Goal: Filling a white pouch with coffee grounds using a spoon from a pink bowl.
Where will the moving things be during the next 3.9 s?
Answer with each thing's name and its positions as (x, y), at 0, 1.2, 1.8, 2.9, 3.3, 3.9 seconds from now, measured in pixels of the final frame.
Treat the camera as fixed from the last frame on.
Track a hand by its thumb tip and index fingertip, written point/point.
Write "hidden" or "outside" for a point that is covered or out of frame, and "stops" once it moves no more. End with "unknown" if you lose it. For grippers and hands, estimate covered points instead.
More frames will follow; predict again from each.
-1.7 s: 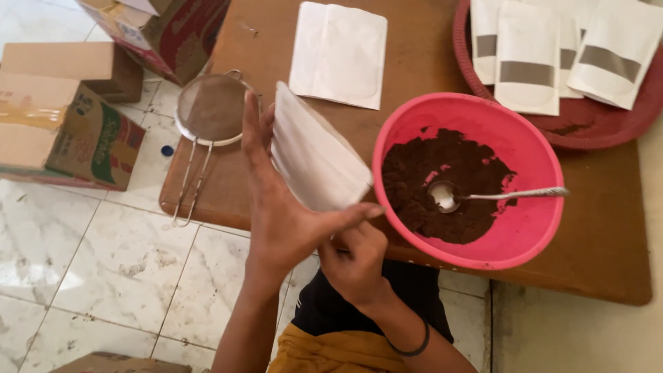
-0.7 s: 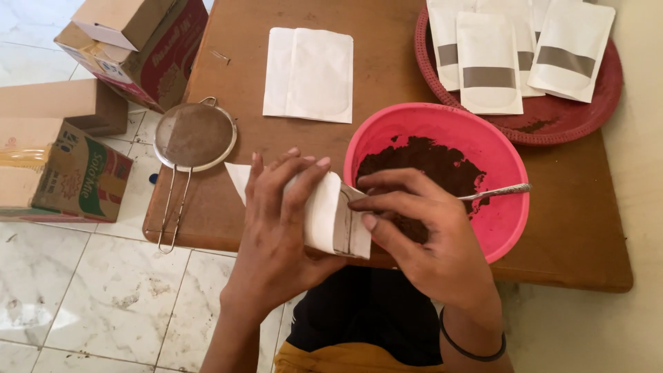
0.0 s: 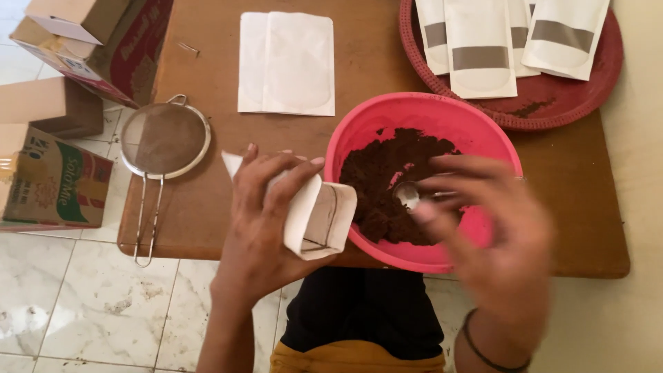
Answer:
white paper pouch with window: (314, 212) (318, 214) (336, 217) (342, 213) (320, 207) (360, 180)
metal spoon: (430, 195) (460, 186) (477, 171) (447, 195) (446, 191) (507, 156)
left hand: (351, 247)/(315, 166) (346, 250)/(321, 168) (369, 246)/(339, 171) (375, 254)/(345, 167) (334, 251)/(328, 154) (374, 234)/(370, 134)
right hand: (419, 205)/(427, 189) (476, 192)/(491, 184) (492, 181)/(491, 178) (440, 195)/(439, 190) (461, 185)/(462, 175) (534, 133)/(541, 127)

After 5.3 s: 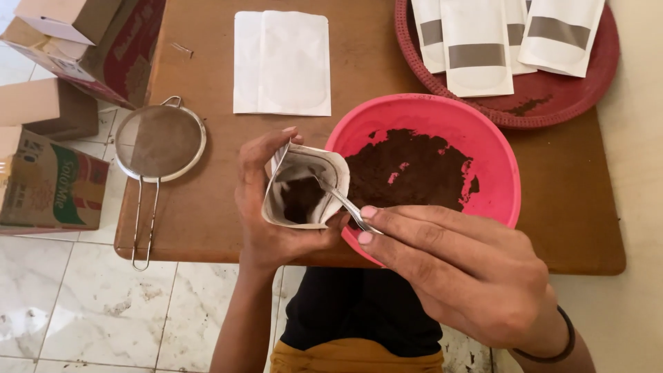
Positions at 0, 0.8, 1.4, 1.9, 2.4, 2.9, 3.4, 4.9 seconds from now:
white paper pouch with window: (304, 189) (313, 214) (325, 211) (326, 212) (293, 215) (282, 222) (284, 221) (348, 179)
metal spoon: (345, 203) (478, 161) (413, 179) (426, 180) (424, 178) (417, 180) (417, 173) (380, 181)
left hand: (346, 209)/(289, 137) (338, 244)/(312, 169) (364, 246)/(325, 168) (363, 248)/(325, 167) (325, 253)/(293, 172) (317, 261)/(283, 180) (314, 260)/(285, 178) (374, 217)/(346, 127)
right hand: (383, 251)/(367, 232) (487, 171)/(497, 158) (433, 179)/(424, 170) (432, 171)/(427, 172) (432, 168)/(428, 167) (425, 171)/(420, 167) (438, 155)/(434, 154) (415, 196)/(397, 196)

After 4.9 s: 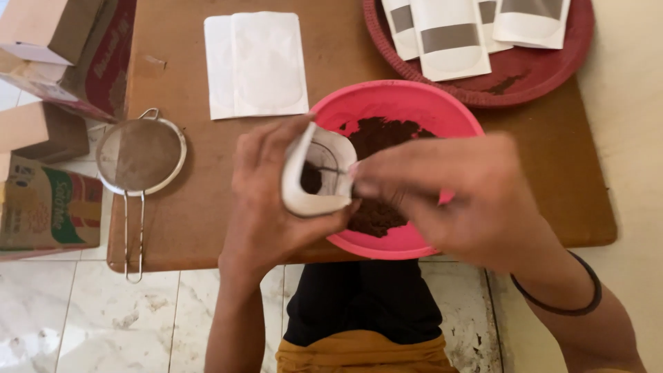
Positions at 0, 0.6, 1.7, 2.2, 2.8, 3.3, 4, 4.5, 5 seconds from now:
white paper pouch with window: (316, 173) (270, 181) (305, 171) (305, 181) (286, 175) (272, 180) (160, 295) outside outside
metal spoon: (337, 172) (429, 122) (453, 119) (403, 155) (338, 181) (438, 160) (398, 171) (304, 175) (304, 175)
pink plastic bowl: (394, 161) (394, 161) (394, 161) (394, 161) (394, 161) (394, 161) (342, 181) (243, 175) (232, 173)
left hand: (347, 209)/(306, 122) (309, 206)/(259, 132) (338, 193)/(300, 122) (346, 200)/(299, 128) (333, 198)/(277, 124) (322, 211)/(245, 126) (219, 307)/(131, 245) (192, 357)/(152, 266) outside/(302, 277)
right hand: (373, 184)/(354, 186) (449, 124)/(458, 116) (497, 84)/(494, 82) (429, 144)/(436, 132) (388, 213)/(366, 213) (461, 167)/(478, 151) (401, 160)/(417, 135) (298, 168)/(330, 132) (372, 167)/(393, 128)

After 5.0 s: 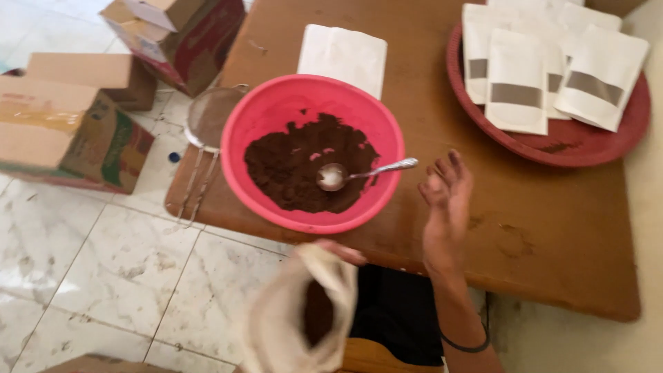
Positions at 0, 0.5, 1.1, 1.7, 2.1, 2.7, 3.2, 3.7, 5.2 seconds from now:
white paper pouch with window: (304, 313) (487, 210) (471, 160) (472, 165) (472, 172) (462, 184) (453, 188) (469, 197) (458, 223)
left hand: (371, 319)/(388, 237) (523, 222)/(533, 176) (456, 216)/(445, 186) (457, 226)/(449, 204) (466, 221)/(450, 216) (456, 227)/(449, 214) (459, 223)/(445, 218) (455, 222)/(445, 228) (462, 215)/(454, 225)
right hand: (435, 180)/(455, 155) (476, 275)/(472, 236) (455, 210)/(470, 190) (444, 229)/(462, 208) (452, 225)/(461, 211) (452, 231)/(459, 215) (448, 228)/(448, 223) (452, 228)/(458, 224) (476, 222)/(471, 227)

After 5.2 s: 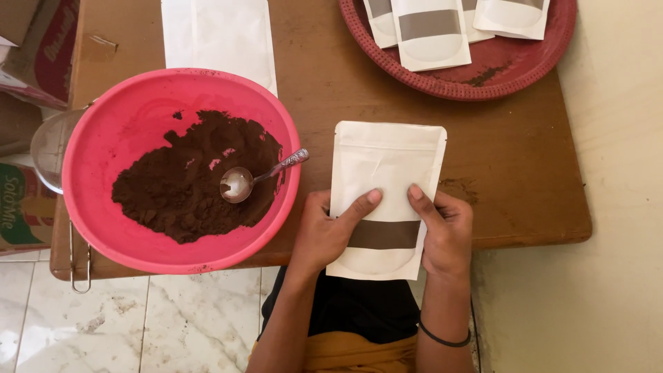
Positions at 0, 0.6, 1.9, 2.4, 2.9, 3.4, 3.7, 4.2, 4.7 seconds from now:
white paper pouch with window: (384, 200) (381, 229) (382, 238) (383, 236) (387, 236) (390, 233) (390, 232) (383, 232) (379, 243)
left hand: (383, 193)/(378, 205) (390, 198)/(371, 204) (386, 202)/(370, 215) (380, 200)/(367, 210) (383, 194)/(371, 191) (373, 187)/(364, 185) (364, 186)/(351, 187) (384, 192)/(370, 196) (387, 205)/(371, 212)
right hand: (406, 192)/(403, 198) (397, 202)/(407, 197) (391, 204)/(397, 199) (391, 202)/(402, 199) (402, 198)/(413, 195) (420, 194)/(426, 190) (427, 190)/(435, 188) (422, 190)/(424, 189) (387, 206)/(399, 203)

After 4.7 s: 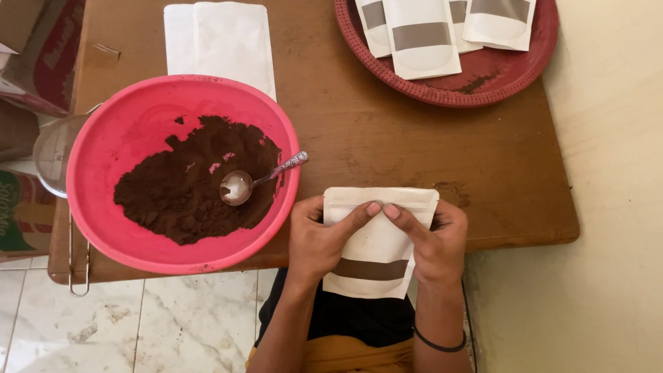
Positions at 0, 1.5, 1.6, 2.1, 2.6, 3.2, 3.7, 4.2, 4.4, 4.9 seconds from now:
white paper pouch with window: (376, 242) (384, 207) (386, 204) (383, 195) (399, 180) (407, 158) (410, 146) (398, 136) (407, 133) (398, 121)
left hand: (384, 206)/(369, 212) (353, 189)/(356, 199) (366, 186)/(364, 195) (368, 193)/(361, 217) (393, 200)/(381, 203) (392, 203)/(379, 204) (399, 215)/(383, 187) (369, 190)/(351, 203) (402, 215)/(386, 184) (388, 203)/(364, 150)
right hand: (384, 207)/(395, 204) (401, 200)/(411, 196) (413, 191)/(416, 195) (398, 192)/(396, 192) (393, 199)/(403, 191) (388, 203)/(400, 191) (440, 180)/(418, 182) (433, 189)/(416, 189) (438, 181)/(421, 173) (419, 206)/(428, 196)

